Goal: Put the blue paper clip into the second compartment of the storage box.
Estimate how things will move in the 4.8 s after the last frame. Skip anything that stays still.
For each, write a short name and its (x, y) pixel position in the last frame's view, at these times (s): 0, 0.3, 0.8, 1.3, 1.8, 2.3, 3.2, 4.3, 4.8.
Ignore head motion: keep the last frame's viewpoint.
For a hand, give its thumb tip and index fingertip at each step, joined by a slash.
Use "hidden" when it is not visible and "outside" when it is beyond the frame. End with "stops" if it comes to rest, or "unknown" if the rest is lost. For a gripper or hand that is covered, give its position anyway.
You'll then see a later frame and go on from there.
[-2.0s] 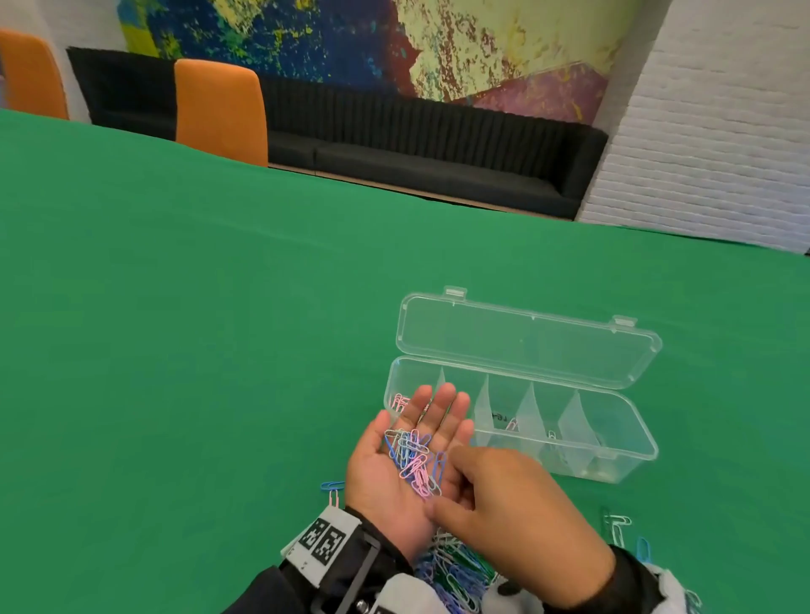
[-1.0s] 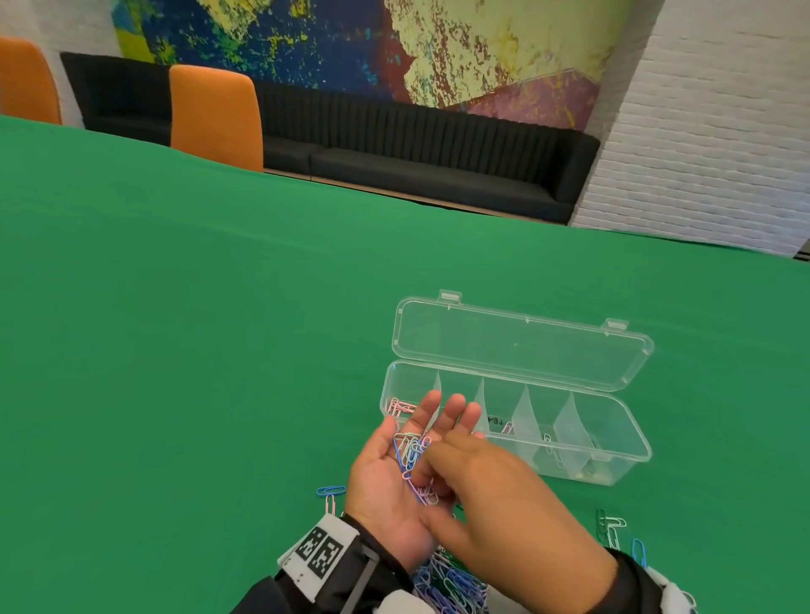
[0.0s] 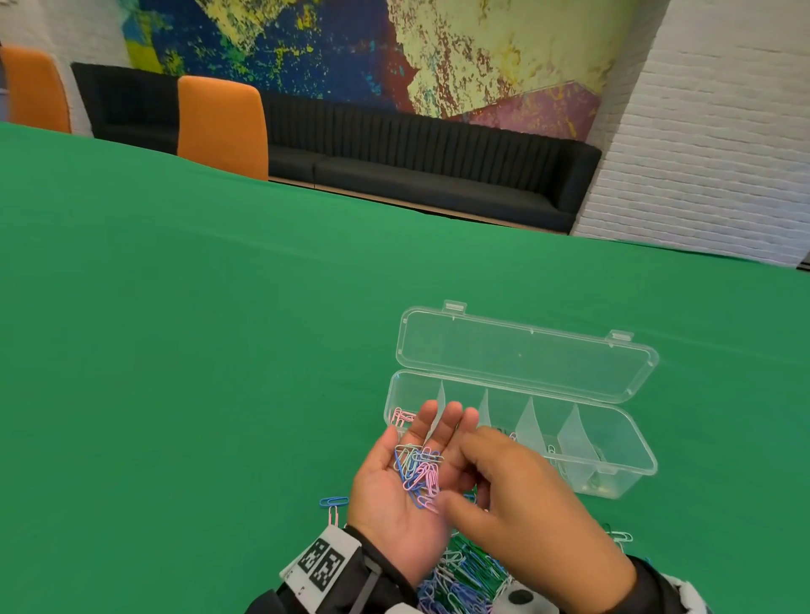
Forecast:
small bunch of pink, blue and white paper clips: (418, 473) (418, 474) (431, 480) (429, 480) (423, 475) (429, 481) (438, 483) (432, 485) (430, 484)
pink paper clip: hidden hidden hidden hidden (441, 490) (468, 457) (559, 416) hidden hidden
left hand: (405, 420)/(444, 410) (407, 421)/(443, 413) (418, 421)/(471, 412) (413, 412)/(481, 414) (401, 410)/(471, 409) (406, 420)/(466, 415) (421, 465)/(460, 431) (421, 431)/(479, 420) (419, 430)/(479, 423)
right hand: (431, 488)/(443, 482) (423, 488)/(447, 497) (455, 499)/(467, 495) (439, 493)/(457, 483) (442, 495)/(460, 486) (469, 466)/(480, 470) (561, 419)/(569, 415) (451, 505)/(438, 483) (459, 497)/(442, 486)

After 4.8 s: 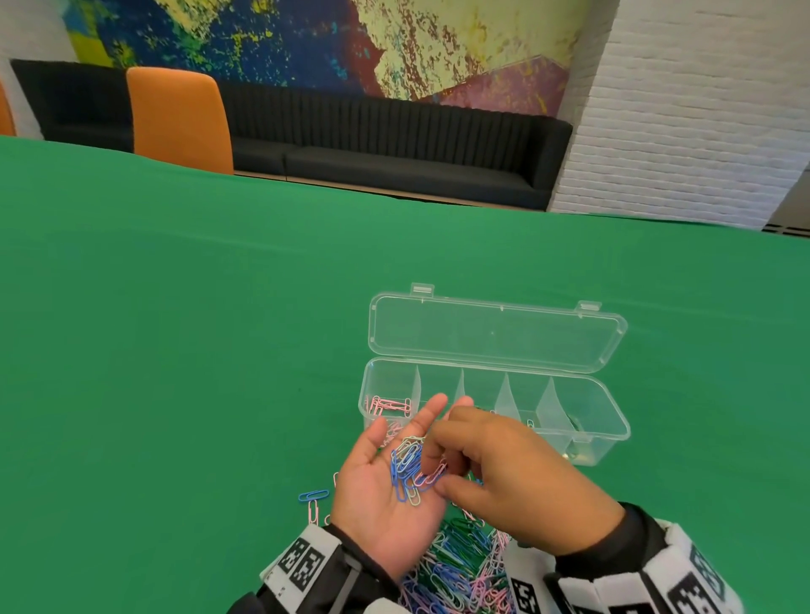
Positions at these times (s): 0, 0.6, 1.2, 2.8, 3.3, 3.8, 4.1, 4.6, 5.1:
small bunch of pink, blue and white paper clips: (408, 468) (412, 473) (415, 469) (401, 456) (394, 459) (387, 462) (384, 461) (392, 465) (392, 466)
pink paper clips: (432, 475) (429, 474) (436, 438) hidden hidden hidden hidden hidden hidden
pink paper clip: hidden hidden hidden (425, 429) (430, 440) (489, 389) hidden hidden hidden
left hand: (393, 416)/(454, 404) (406, 413)/(464, 409) (397, 419)/(457, 404) (425, 408)/(433, 379) unknown
right hand: (434, 479)/(417, 469) (425, 470)/(420, 462) (435, 441)/(442, 448) (417, 426)/(444, 447) (427, 422)/(431, 415) (498, 383)/(497, 392) (510, 382)/(510, 388) (384, 502)/(381, 455) (378, 480)/(378, 451)

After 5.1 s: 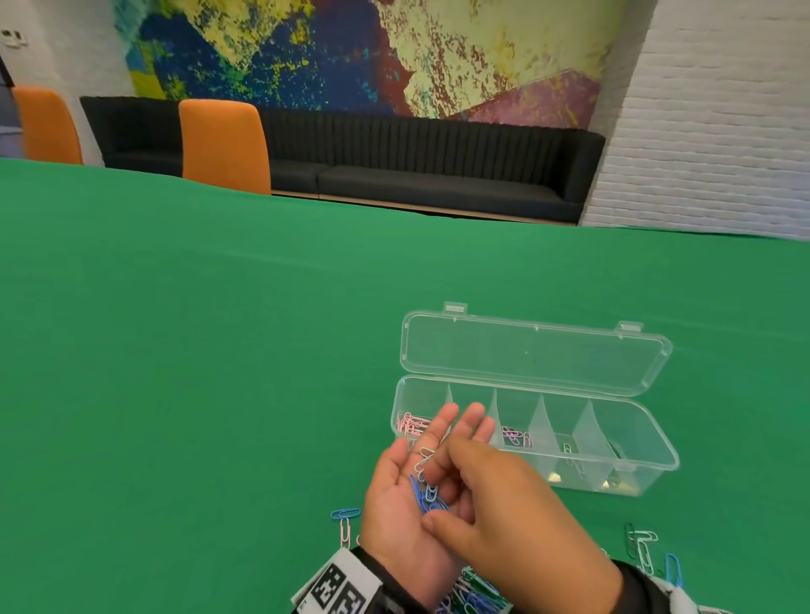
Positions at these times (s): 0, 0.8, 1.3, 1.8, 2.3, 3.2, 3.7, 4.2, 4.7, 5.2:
small bunch of pink, blue and white paper clips: (425, 487) (417, 477) (390, 451) (391, 453) (408, 463) (423, 475) (408, 463) (414, 467) (418, 477) (419, 479)
blue paper clip: (433, 504) (446, 470) (510, 402) hidden hidden hidden hidden hidden hidden hidden
blue paper clips: hidden hidden hidden hidden hidden (436, 477) (489, 421) (476, 430) hidden hidden
left hand: (417, 439)/(472, 411) (404, 428)/(450, 393) (384, 406)/(425, 375) (393, 396)/(426, 378) (434, 447)/(454, 391) (443, 446)/(476, 407) (428, 448)/(454, 398) (432, 451)/(446, 396) (396, 402)/(464, 398) (381, 405)/(462, 398)
right hand: (413, 502)/(413, 473) (446, 491)/(441, 450) (504, 412)/(507, 396) (502, 419)/(501, 409) (413, 476)/(428, 468) (440, 465)/(463, 471) (490, 419)/(503, 436) (495, 412)/(499, 418) (413, 487)/(442, 487) (415, 476)/(434, 487)

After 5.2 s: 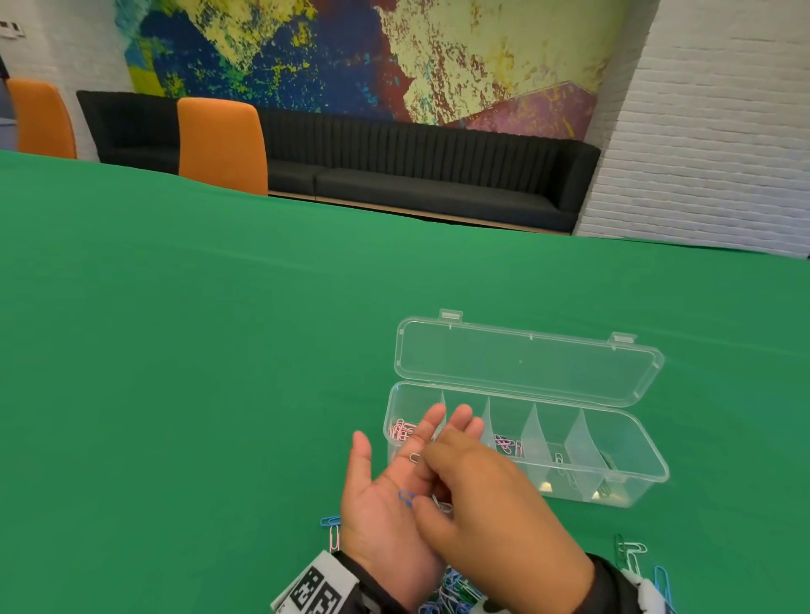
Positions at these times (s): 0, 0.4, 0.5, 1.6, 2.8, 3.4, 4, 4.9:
small bunch of pink, blue and white paper clips: (410, 487) (413, 470) (415, 475) (391, 464) (416, 464) (410, 471) (484, 449) (559, 427)
blue paper clip: hidden (428, 460) (426, 461) (493, 404) hidden hidden hidden hidden
blue paper clip: hidden (415, 481) (417, 486) (395, 475) (418, 476) (473, 414) hidden hidden
left hand: (373, 411)/(455, 406) (360, 406)/(440, 392) (374, 415)/(443, 390) (351, 410)/(411, 391) (399, 443)/(458, 408) (396, 440)/(451, 410) (401, 430)/(403, 474) (549, 409)/(567, 372)
right hand: (407, 485)/(426, 496) (439, 454)/(448, 459) (431, 459)/(444, 465) (492, 413)/(505, 427) (403, 477)/(438, 485) (451, 418)/(472, 443) (609, 351)/(591, 353) outside

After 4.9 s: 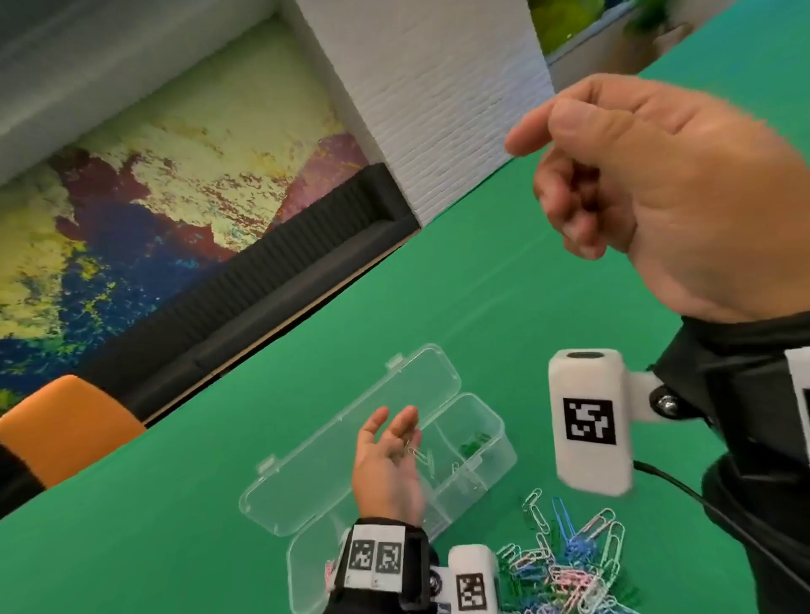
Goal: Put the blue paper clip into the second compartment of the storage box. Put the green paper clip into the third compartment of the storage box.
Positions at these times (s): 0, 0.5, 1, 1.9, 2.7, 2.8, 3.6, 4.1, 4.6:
white paper clips: hidden hidden hidden hidden hidden hidden hidden outside (375, 586)
left hand: (403, 451)/(390, 412) (361, 441)/(347, 417) outside outside (346, 585)/(414, 553) (355, 562)/(408, 544) (362, 558)/(363, 578) (356, 577)/(368, 539) (343, 581)/(362, 536)
right hand: (550, 102)/(521, 142) (483, 183)/(463, 206) (504, 539)/(502, 505) outside outside outside/(311, 610) (358, 569)/(355, 560) outside/(379, 606) (383, 581)/(396, 582)

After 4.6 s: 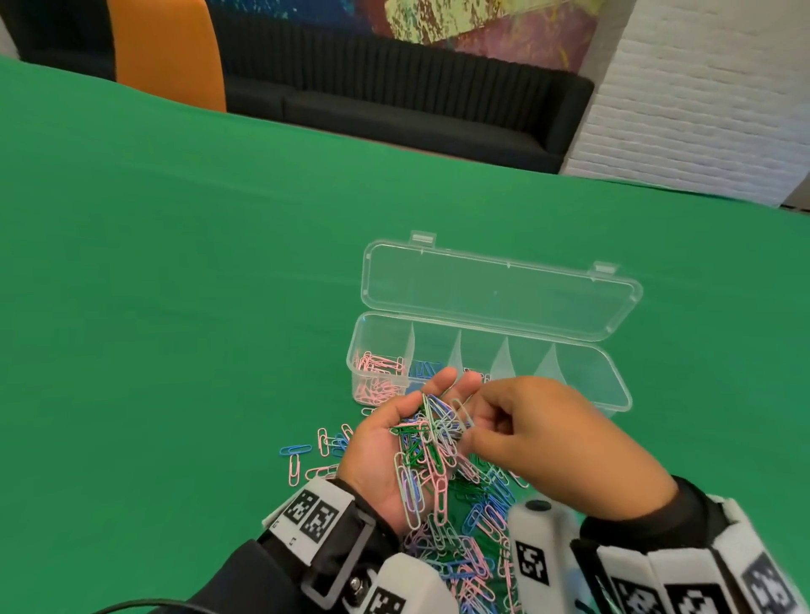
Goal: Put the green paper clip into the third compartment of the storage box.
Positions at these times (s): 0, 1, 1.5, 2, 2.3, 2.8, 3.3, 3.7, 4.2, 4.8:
white paper clips: (459, 418) (479, 420) (570, 367) (588, 336) hidden hidden hidden hidden hidden hidden
white paper clip: hidden hidden hidden hidden hidden hidden (435, 419) (445, 418) (545, 355) hidden
left hand: (446, 391)/(470, 373) (459, 421)/(487, 385) (462, 396)/(488, 387) (444, 398)/(488, 396) (439, 403)/(490, 394) (432, 401)/(482, 392) (437, 394)/(479, 378) (461, 396)/(491, 382) (425, 391)/(475, 388) (448, 396)/(480, 378)
right hand: (466, 421)/(489, 435) (477, 420)/(489, 424) (565, 380)/(577, 386) (564, 353)/(577, 363) (583, 333)/(579, 323) (483, 405)/(485, 406) (434, 418)/(457, 432) (447, 428)/(470, 445) (562, 348)/(579, 373) (460, 425)/(465, 429)

